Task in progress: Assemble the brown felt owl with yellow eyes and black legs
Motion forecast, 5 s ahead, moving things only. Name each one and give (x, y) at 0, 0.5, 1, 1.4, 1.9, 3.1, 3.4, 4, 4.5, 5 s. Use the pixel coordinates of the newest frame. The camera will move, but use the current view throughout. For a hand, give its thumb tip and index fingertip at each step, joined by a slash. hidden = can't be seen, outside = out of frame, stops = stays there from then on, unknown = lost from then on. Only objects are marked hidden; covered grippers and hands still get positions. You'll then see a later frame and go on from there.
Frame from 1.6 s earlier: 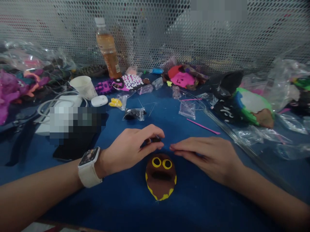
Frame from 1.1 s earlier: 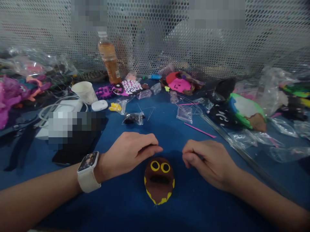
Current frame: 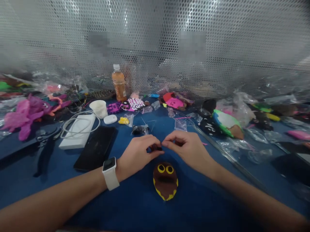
small piece of black clay: (160, 145) (161, 146) (164, 147) (163, 151) (164, 147) hidden hidden (168, 151) stops
left hand: (164, 152)/(161, 150) (161, 149)/(160, 148) (162, 149)/(163, 149) (166, 154)/(158, 153) (165, 153)/(164, 144) (169, 170)/(163, 171) (169, 166)/(167, 163) (163, 151)/(169, 148) (167, 158)/(171, 153) (166, 156)/(165, 153)
right hand: (163, 143)/(164, 146) (161, 146)/(163, 147) (161, 156)/(171, 145) (163, 150)/(173, 141) (169, 146)/(168, 145) (165, 173)/(169, 164) (167, 169)/(173, 157) (167, 158)/(172, 151) (166, 154)/(165, 150) (167, 152)/(167, 159)

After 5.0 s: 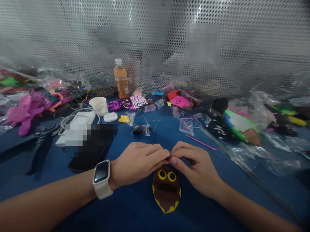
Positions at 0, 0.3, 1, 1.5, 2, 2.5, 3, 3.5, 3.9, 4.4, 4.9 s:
small piece of black clay: (169, 158) (168, 156) (168, 155) (166, 154) (165, 148) (167, 158) (166, 160) (163, 148) (165, 150) (164, 148) (164, 146)
left hand: (167, 162)/(167, 158) (165, 160)/(168, 155) (165, 158)/(166, 154) (163, 156)/(164, 154) (161, 153)/(163, 149) (166, 162)/(168, 156) (166, 163)/(159, 166) (162, 152)/(164, 147) (164, 155)/(163, 150) (155, 143)/(162, 137) (164, 155)/(159, 155)
right hand: (168, 158)/(169, 165) (167, 156)/(168, 160) (174, 149)/(175, 155) (168, 155)/(173, 153) (173, 146)/(178, 145) (166, 161)/(174, 155) (164, 165)/(170, 161) (181, 135)/(179, 133) (174, 144)/(173, 137) (174, 144)/(168, 143) (174, 150)/(173, 152)

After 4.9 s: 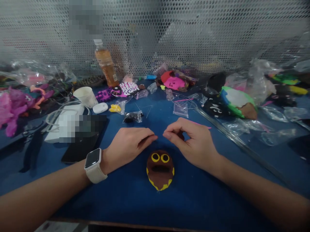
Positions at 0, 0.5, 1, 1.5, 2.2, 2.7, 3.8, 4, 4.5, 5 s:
left hand: (156, 138)/(152, 138) (150, 133)/(156, 128) (148, 135)/(156, 132) (148, 134)/(156, 131) (149, 135)/(155, 132) (150, 135)/(157, 132) (147, 137)/(155, 135) (149, 136)/(156, 133) (144, 140)/(152, 140) (144, 138)/(153, 138)
right hand: (165, 131)/(165, 134) (160, 137)/(161, 134) (160, 141)/(151, 138) (162, 156)/(160, 157) (161, 162)/(154, 163) (161, 163)/(154, 164) (162, 155)/(156, 159) (162, 159)/(155, 161) (163, 161)/(158, 166) (164, 160)/(158, 165)

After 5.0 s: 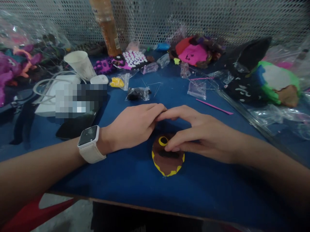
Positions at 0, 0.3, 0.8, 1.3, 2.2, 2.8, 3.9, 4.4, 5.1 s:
left hand: (151, 120)/(161, 120) (151, 120)/(161, 121) (152, 119)/(162, 121) (154, 120)/(163, 119) (153, 121)/(162, 121) (153, 123)/(163, 122) (151, 124)/(162, 123) (152, 124)/(165, 122) (164, 154)/(163, 153)
right hand: (175, 146)/(167, 151) (174, 147)/(166, 150) (175, 148)/(166, 152) (182, 145)/(175, 151) (182, 151)/(171, 156) (177, 154)/(168, 158) (160, 151)/(160, 154) (159, 150)/(160, 155) (182, 157)/(179, 158)

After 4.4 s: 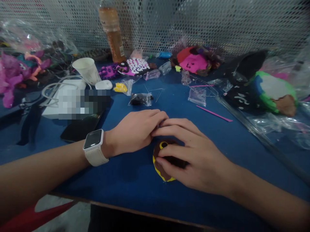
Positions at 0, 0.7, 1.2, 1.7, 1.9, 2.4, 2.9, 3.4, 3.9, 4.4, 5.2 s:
left hand: (153, 129)/(166, 127) (164, 159)/(163, 158) (175, 165)/(159, 158) (176, 170)/(156, 159) (175, 169)/(156, 160) (172, 167)/(159, 161) (177, 168)/(160, 163) (179, 181)/(163, 165) (178, 183)/(166, 162) (171, 153)/(166, 157) (171, 124)/(182, 96)
right hand: (160, 155)/(161, 160) (183, 162)/(179, 164) (180, 161)/(180, 165) (181, 164)/(182, 166) (180, 164)/(184, 167) (186, 157)/(186, 162) (183, 156)/(186, 162) (179, 153)/(184, 159) (179, 148)/(179, 153) (181, 138)/(178, 140) (176, 118)/(172, 118)

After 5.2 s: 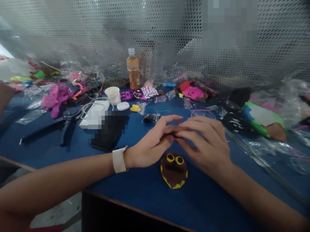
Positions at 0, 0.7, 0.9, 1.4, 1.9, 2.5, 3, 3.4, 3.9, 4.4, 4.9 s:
small piece of black clay: hidden (176, 135) (179, 138) (181, 140) (179, 144) (177, 137) (177, 134) (177, 132) hidden hidden hidden
left hand: (176, 138)/(182, 121) (181, 143)/(175, 134) (181, 140)/(177, 135) (183, 143)/(179, 144) (185, 151)/(178, 148) (180, 138)/(177, 147) (168, 128)/(177, 126) (176, 134)/(177, 133) (175, 149)/(167, 145) (173, 139)/(170, 140) (180, 159)/(199, 158)
right hand: (179, 135)/(176, 134) (181, 141)/(176, 138) (180, 142)/(181, 139) (180, 143)/(182, 143) (181, 143)/(182, 147) (184, 139)/(180, 135) (194, 122)/(189, 118) (182, 133)/(177, 130) (180, 133)/(185, 138) (190, 126)/(181, 122) (184, 130)/(178, 130)

